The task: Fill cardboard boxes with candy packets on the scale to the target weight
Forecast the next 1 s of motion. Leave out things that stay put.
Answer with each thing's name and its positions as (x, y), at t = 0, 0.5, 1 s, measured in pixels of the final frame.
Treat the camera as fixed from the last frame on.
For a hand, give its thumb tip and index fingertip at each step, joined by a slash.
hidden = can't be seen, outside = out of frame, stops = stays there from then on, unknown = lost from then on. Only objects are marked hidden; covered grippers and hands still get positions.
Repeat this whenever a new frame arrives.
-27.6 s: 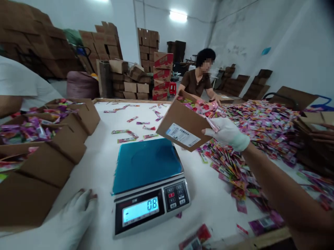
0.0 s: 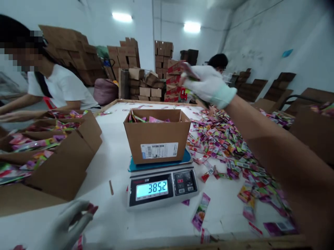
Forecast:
small bunch of candy packets: (190, 82) (165, 116) hidden
right hand: (177, 84)/(181, 88) (199, 128)/(197, 122) (209, 169)/(207, 162)

